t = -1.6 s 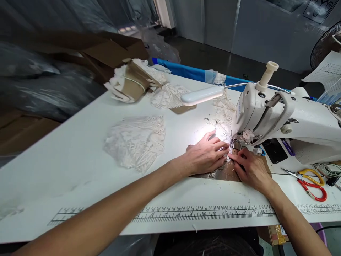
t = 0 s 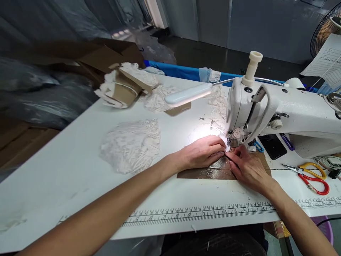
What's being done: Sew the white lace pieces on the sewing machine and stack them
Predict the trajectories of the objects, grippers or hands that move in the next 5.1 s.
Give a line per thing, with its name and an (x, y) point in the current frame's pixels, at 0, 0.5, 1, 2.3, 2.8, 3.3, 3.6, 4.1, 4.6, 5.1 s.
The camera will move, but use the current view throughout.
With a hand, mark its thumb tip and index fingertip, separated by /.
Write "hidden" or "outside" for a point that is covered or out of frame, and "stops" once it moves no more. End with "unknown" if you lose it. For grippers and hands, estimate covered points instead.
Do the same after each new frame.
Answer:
right hand: (231, 162)/(225, 155) (231, 162)/(225, 157) (232, 161)/(226, 155) (237, 155)/(230, 148) (238, 154)/(230, 148) (236, 158)/(228, 150) (234, 160)/(227, 153) (233, 160)/(226, 153) (232, 158)/(226, 148) (241, 145)/(237, 153)

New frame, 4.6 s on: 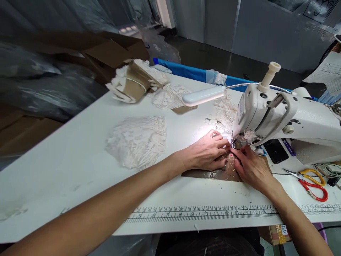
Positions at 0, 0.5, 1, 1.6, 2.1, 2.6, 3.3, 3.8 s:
white lace piece: (218, 145) (216, 146) (216, 147) (216, 146) (214, 145) (210, 151) (215, 150) (219, 135)
left hand: (227, 157)/(225, 156) (227, 156)/(226, 152) (226, 156)/(228, 151) (227, 151)/(230, 145) (224, 143)/(222, 142) (221, 137)/(216, 140) (225, 131)/(214, 140) (215, 134)/(213, 130)
right hand: (236, 160)/(230, 150) (246, 147)/(240, 155) (244, 148)/(243, 153) (249, 148)/(251, 153) (248, 151)/(248, 155) (246, 154)/(244, 158) (245, 156)/(242, 161) (244, 156)/(239, 157)

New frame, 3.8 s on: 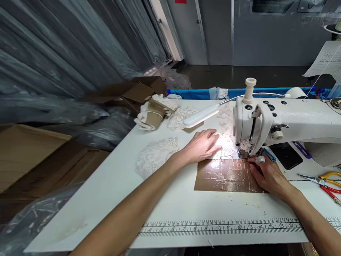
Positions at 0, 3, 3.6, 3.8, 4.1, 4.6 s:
white lace piece: (223, 146) (226, 140) stops
white lace piece: (157, 156) (220, 232) (224, 176) (223, 174) (224, 176) (225, 170)
left hand: (221, 145)/(219, 141) (237, 223)/(238, 221) (230, 144)/(229, 147) (234, 139)/(232, 143) (234, 147)/(231, 150) (233, 170)/(234, 163)
right hand: (252, 164)/(247, 164) (235, 225)/(223, 194) (240, 162)/(241, 164) (242, 157)/(245, 166) (244, 161)/(249, 169) (243, 174)/(243, 168)

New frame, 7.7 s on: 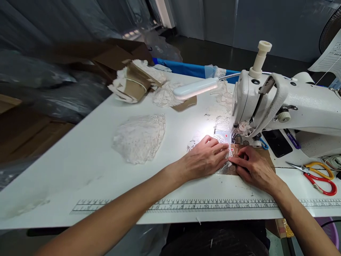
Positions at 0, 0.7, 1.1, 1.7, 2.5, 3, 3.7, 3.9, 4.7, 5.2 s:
white lace piece: (213, 151) (217, 148) (217, 147) (218, 147) (218, 144) (218, 142) (219, 139) (220, 137) stops
left hand: (229, 156)/(227, 153) (227, 150)/(230, 148) (227, 150)/(230, 146) (227, 149)/(230, 146) (228, 148)/(231, 147) (228, 146)/(229, 144) (225, 141)/(226, 139) (229, 145)/(227, 146) (231, 143)/(228, 147) (232, 146)/(229, 148)
right hand: (238, 164)/(228, 160) (236, 161)/(228, 154) (236, 159)/(227, 153) (235, 158)/(227, 152) (235, 158)/(228, 152) (236, 157)/(229, 149) (249, 149)/(244, 151) (247, 146)/(243, 149) (247, 148)/(240, 149) (241, 151)/(233, 145)

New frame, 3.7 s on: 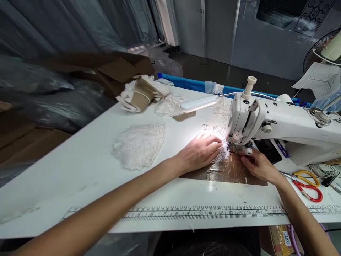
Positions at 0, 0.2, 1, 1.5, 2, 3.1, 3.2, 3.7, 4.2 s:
left hand: (220, 148)/(221, 147) (224, 153)/(222, 154) (226, 151)/(223, 155) (226, 154)/(224, 156) (224, 156)/(222, 158) (225, 157)/(222, 157) (225, 157)/(222, 157) (226, 158)/(222, 158) (224, 159)/(220, 161)
right hand: (242, 156)/(238, 159) (240, 154)/(237, 157) (241, 156)/(235, 157) (235, 159)/(228, 154) (238, 157)/(230, 155) (235, 162)/(226, 154) (234, 162)/(226, 154) (238, 158)/(229, 152) (233, 163)/(226, 156)

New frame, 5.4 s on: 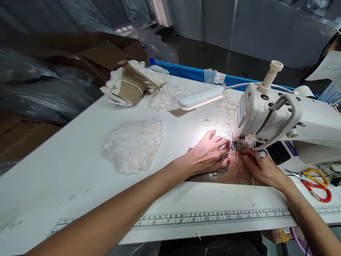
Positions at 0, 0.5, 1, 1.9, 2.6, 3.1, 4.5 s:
white lace piece: (216, 150) (216, 150) (210, 145) (217, 134) stops
white lace piece: (133, 146) (133, 146) (133, 146) (133, 146) (133, 146) (135, 148) (220, 220)
left hand: (229, 155)/(228, 152) (230, 154)/(228, 150) (229, 152)/(225, 147) (227, 122)/(228, 122) (149, 140)/(157, 127) (131, 157)/(133, 162) (227, 203)/(229, 202)
right hand: (245, 156)/(240, 155) (247, 153)/(248, 157) (249, 154)/(246, 157) (247, 156)/(241, 155) stops

